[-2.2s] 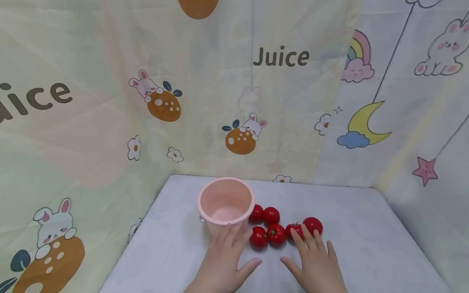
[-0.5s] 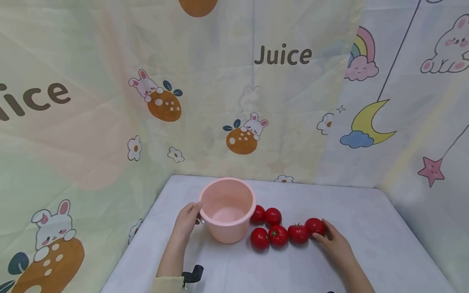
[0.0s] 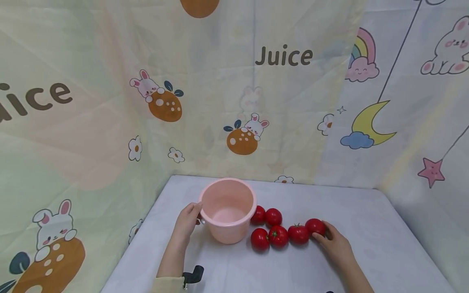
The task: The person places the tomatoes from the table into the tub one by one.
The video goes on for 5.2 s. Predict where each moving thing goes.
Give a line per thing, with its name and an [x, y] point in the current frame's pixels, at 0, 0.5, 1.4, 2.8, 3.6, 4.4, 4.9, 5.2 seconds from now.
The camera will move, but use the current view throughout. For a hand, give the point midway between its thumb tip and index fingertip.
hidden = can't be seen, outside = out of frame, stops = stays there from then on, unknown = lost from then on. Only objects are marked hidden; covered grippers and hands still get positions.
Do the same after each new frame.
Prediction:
red tomato: [315, 229] [316, 226] [311, 200] [223, 183] [215, 204] [218, 215] stops
right hand: [321, 229] [322, 228] [318, 200] [226, 182] [215, 202] [216, 203] [229, 182] [256, 177]

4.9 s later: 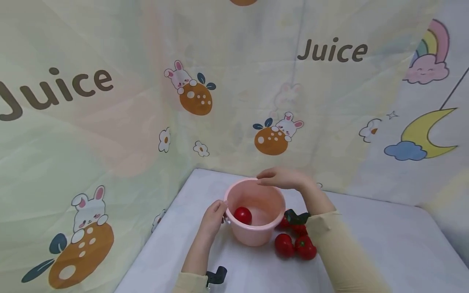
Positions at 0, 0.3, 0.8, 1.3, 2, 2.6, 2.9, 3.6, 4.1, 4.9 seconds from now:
red tomato: [322, 236] [322, 236] [322, 236] [322, 236] [322, 236] [322, 236] [324, 235] [327, 217] [323, 200] [296, 178]
right hand: [259, 183] [290, 181] [325, 211] [326, 233] [324, 237] [324, 237] [327, 235] [332, 217] [327, 199] [301, 177]

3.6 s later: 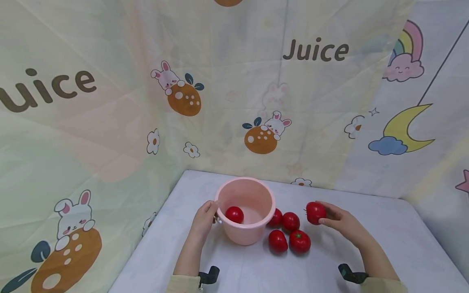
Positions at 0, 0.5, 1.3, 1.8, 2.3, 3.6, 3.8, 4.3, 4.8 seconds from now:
red tomato: [316, 212] [311, 196] [285, 175] [259, 173] [238, 183] [230, 208] [235, 214] stops
right hand: [320, 212] [315, 195] [289, 174] [263, 173] [241, 182] [232, 201] [232, 200] [232, 193] [259, 182]

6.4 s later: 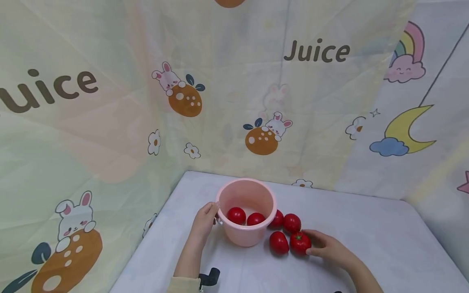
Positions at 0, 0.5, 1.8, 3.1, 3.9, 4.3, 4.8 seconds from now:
red tomato with green stem: [300, 243] [301, 243] [305, 240] [293, 181] [256, 173] [237, 188] [232, 200]
right hand: [305, 242] [304, 244] [309, 240] [299, 180] [259, 173] [240, 187] [233, 200]

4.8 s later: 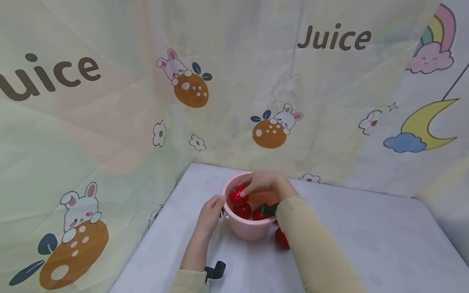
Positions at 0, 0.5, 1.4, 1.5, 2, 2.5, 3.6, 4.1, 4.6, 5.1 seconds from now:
red tomato with green stem: [238, 195] [238, 200] [242, 210] stops
red tomato: [299, 219] [299, 219] [299, 219] [299, 219] [299, 219] [299, 219] [301, 221] [301, 222] [305, 217] [308, 198]
right hand: [240, 195] [238, 197] [285, 171] [292, 173] [304, 198] [301, 209] [302, 219] [302, 219] [306, 215] [311, 195]

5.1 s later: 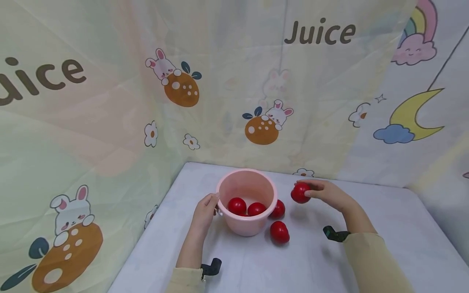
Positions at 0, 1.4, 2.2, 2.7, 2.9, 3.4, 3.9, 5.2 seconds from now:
red tomato: [300, 193] [243, 176] [234, 194] [235, 206] stops
right hand: [303, 189] [244, 173] [232, 193] [233, 189] [236, 183] [278, 161] [287, 197] [279, 206]

